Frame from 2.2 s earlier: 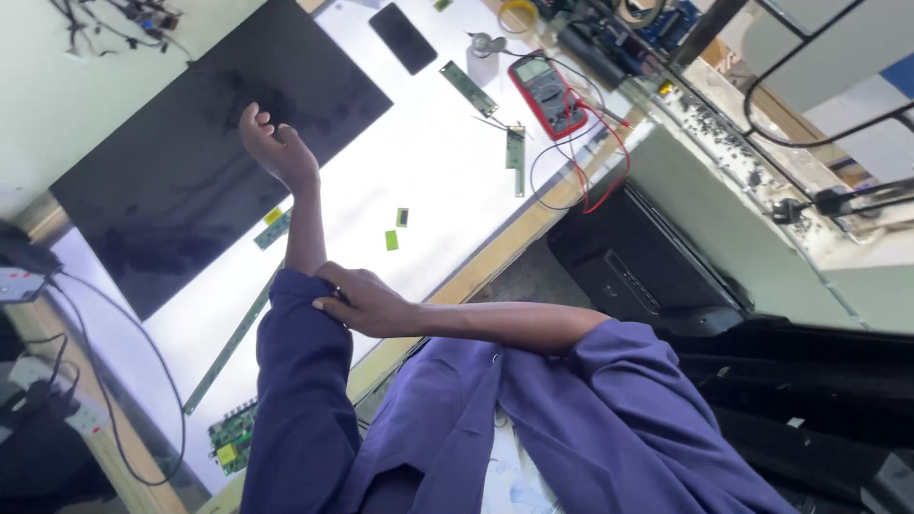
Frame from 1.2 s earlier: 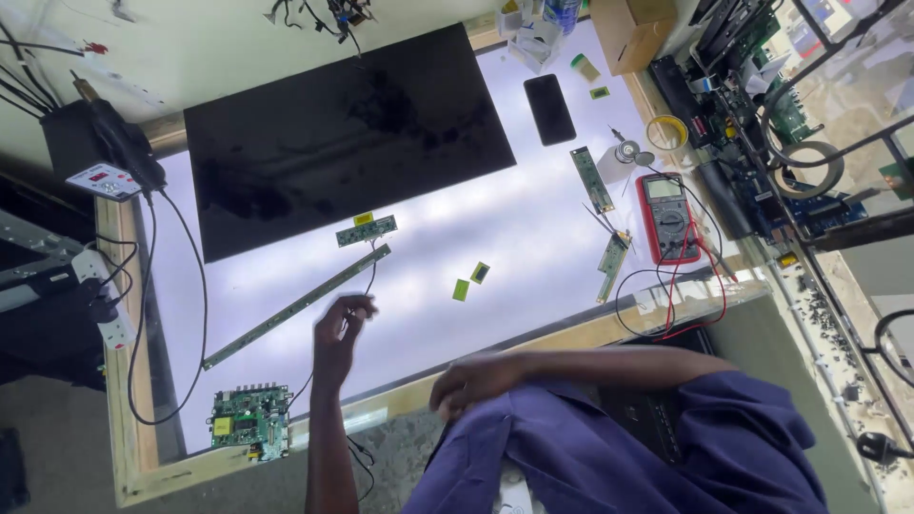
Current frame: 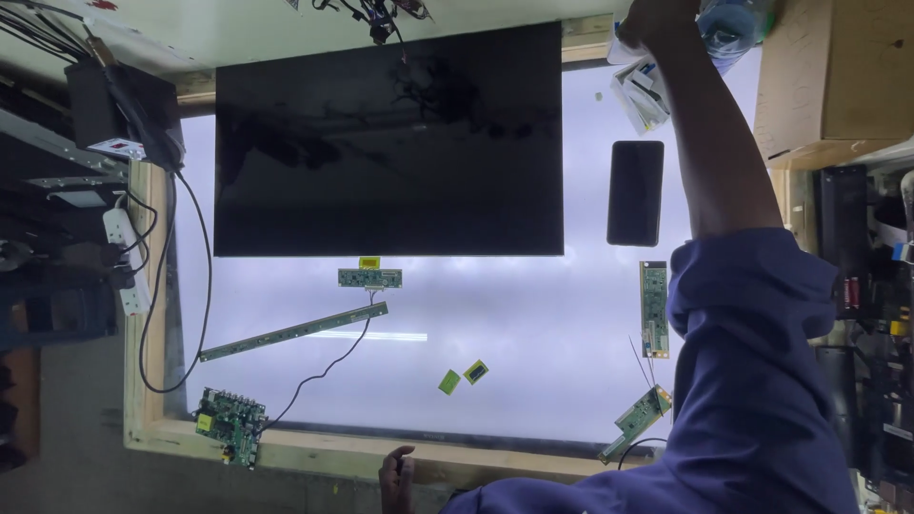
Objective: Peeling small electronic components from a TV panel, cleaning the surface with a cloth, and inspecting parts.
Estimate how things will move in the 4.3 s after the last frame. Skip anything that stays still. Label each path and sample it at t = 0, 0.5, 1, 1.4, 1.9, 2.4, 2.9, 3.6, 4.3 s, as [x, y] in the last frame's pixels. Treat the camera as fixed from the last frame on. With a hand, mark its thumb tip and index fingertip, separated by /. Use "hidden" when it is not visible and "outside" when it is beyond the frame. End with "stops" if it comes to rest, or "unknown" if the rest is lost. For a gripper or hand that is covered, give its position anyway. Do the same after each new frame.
small white cleaning cloth: hidden hidden hidden hidden [543, 144] outside outside outside outside
left hand: [408, 458]/[413, 447] [409, 459]/[412, 448] [407, 462]/[412, 450] [407, 462]/[412, 452] [391, 467]/[394, 453] outside outside outside outside
right hand: [623, 24]/[644, 17] [622, 26]/[651, 26] [630, 32]/[652, 31] [637, 38]/[647, 34] [542, 147]/[543, 133] outside outside outside outside

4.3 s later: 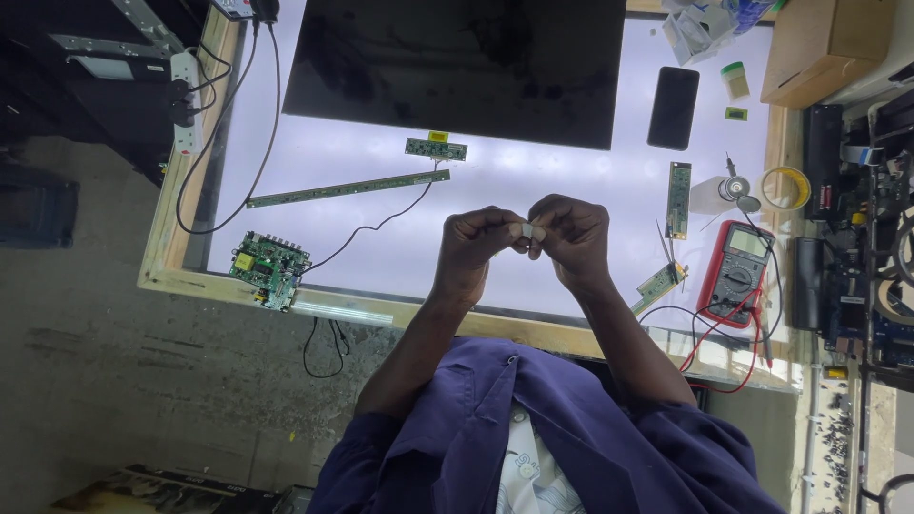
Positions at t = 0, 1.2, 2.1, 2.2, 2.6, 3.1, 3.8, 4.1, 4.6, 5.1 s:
small white cleaning cloth: [527, 230] [501, 224] [464, 275] [461, 278] [475, 307] [466, 334] [509, 344] [544, 357] [574, 312] [585, 305]
left hand: [521, 227]/[522, 221] [499, 222]/[499, 219] [457, 276]/[465, 269] [456, 279]/[462, 270] [471, 310]/[475, 294] [461, 337]/[462, 327] [503, 342]/[503, 336] [541, 355]/[548, 352] [573, 311]/[577, 305] [582, 305]/[587, 299]
right hand: [532, 230]/[536, 230] outside [523, 421]/[526, 421] [495, 445]/[504, 444] [471, 311]/[474, 294] [462, 339]/[468, 327] [507, 353]/[517, 339] outside outside outside

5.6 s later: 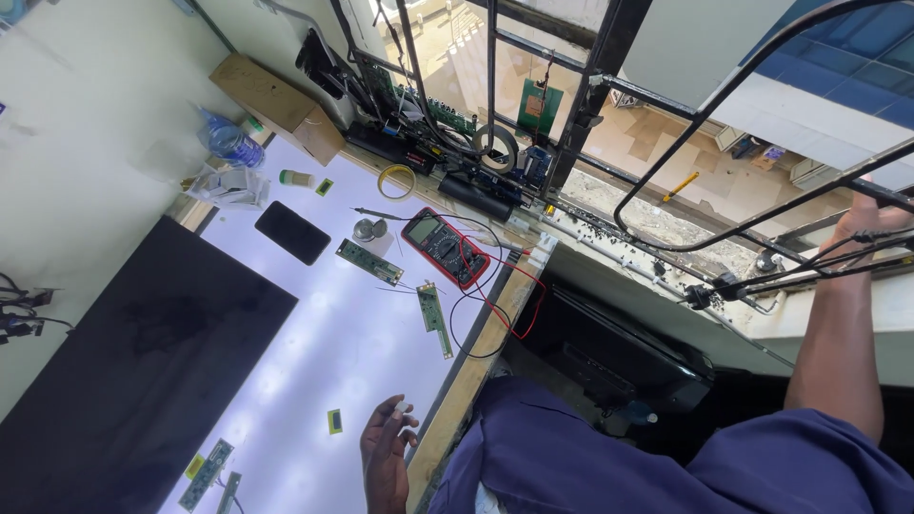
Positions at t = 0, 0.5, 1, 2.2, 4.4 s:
small white cleaning cloth: [401, 407] [398, 405] [397, 406] [377, 435] hidden
metal-framed glass window pane: hidden hidden hidden [814, 152] [906, 161]
left hand: [398, 410]/[401, 397] [395, 408]/[397, 394] [394, 410]/[397, 396] [373, 441]/[375, 425] unknown
right hand: [867, 173]/outside [837, 191]/[889, 178] [865, 198]/[870, 203] [725, 179]/[710, 148] outside

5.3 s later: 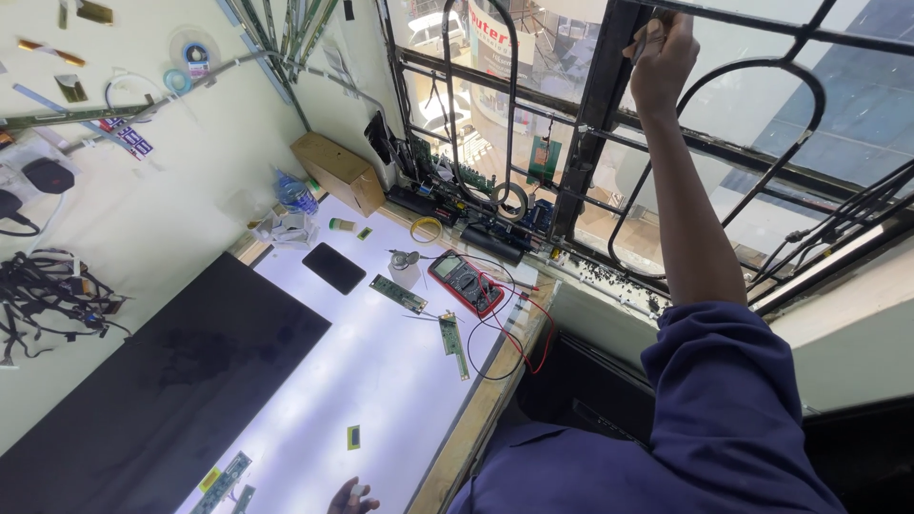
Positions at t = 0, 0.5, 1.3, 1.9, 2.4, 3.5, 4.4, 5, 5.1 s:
small white cleaning cloth: [357, 491] [360, 499] [362, 501] [385, 459] [388, 449] [402, 262] stops
metal-framed glass window pane: [778, 157] [768, 158] [598, 234] stops
left hand: [355, 491]/[356, 472] [355, 505]/[357, 490] [362, 510]/[360, 494] [387, 466]/[375, 455] [382, 457]/[372, 453] [396, 482]/[398, 472] [383, 513]/[383, 503] stops
right hand: [661, 18]/[649, 28] [658, 20]/[653, 19] [635, 91]/[687, 61] [389, 462]/[383, 444] [398, 445]/[400, 442] [399, 259]/[402, 257] stops

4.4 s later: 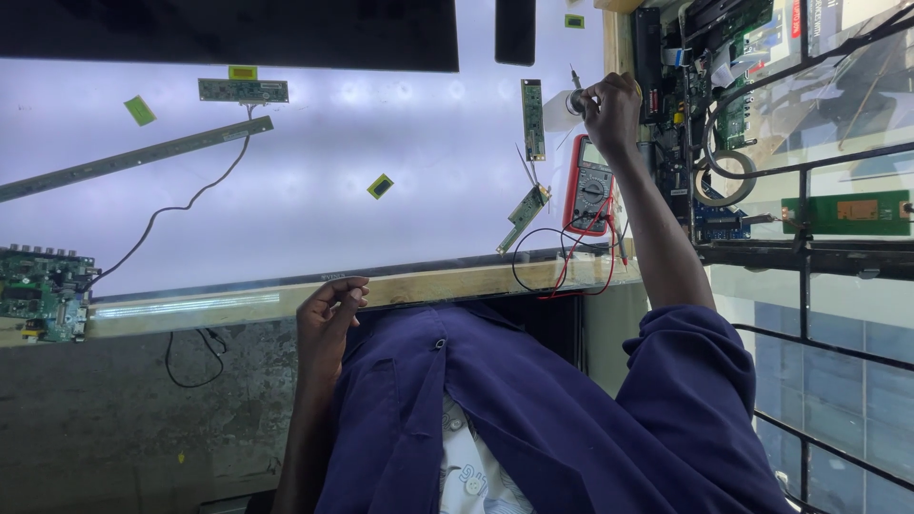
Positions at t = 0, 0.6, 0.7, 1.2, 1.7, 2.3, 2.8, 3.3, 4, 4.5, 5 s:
small white cleaning cloth: [578, 100] [578, 100] [578, 100] [579, 101] [578, 102] [583, 99] [520, 120] [395, 173] [406, 182] [392, 176] [374, 182]
left hand: [357, 291]/[364, 282] [354, 291]/[361, 282] [354, 291]/[361, 282] [351, 292]/[359, 283] [352, 288]/[359, 280] [352, 288]/[360, 279] [357, 250]/[364, 243] [359, 185]/[372, 180] [354, 173]/[355, 173] [354, 175]/[352, 185] [349, 173]/[342, 193]
right hand: [580, 95]/[585, 95] [577, 95]/[583, 94] [580, 95]/[582, 95] [578, 96]/[586, 95] [588, 97]/[589, 98] [601, 89]/[596, 93] [527, 116]/[526, 125] [394, 169]/[401, 175] [404, 179]/[414, 182] [392, 173]/[396, 174] [373, 183]/[377, 185]

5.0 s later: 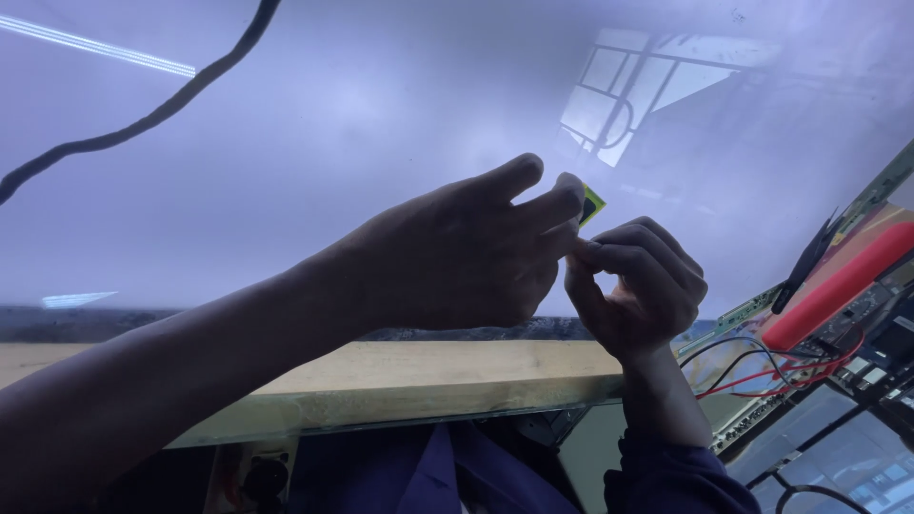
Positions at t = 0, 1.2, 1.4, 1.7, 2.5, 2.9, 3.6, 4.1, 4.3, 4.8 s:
small white cleaning cloth: [574, 240] [583, 243] [578, 239] [592, 242] [578, 238] [584, 242] [585, 242] [581, 243] [584, 244] [574, 235]
left hand: [546, 228]/[499, 259] [565, 239]/[547, 225] [564, 243]/[545, 230] [566, 250]/[560, 224] [557, 249]/[531, 236] [563, 256]/[537, 237] [561, 250]/[558, 223] [566, 250]/[553, 230] [566, 250]/[551, 230] [569, 245]/[545, 241]
right hand: [568, 236]/[582, 255] [587, 237]/[591, 263] [579, 236]/[583, 256] [597, 238]/[607, 251] [579, 233]/[584, 254] [586, 238]/[580, 257] [593, 236]/[594, 261] [587, 239]/[589, 265] [589, 239]/[584, 260] [581, 231]/[583, 253]

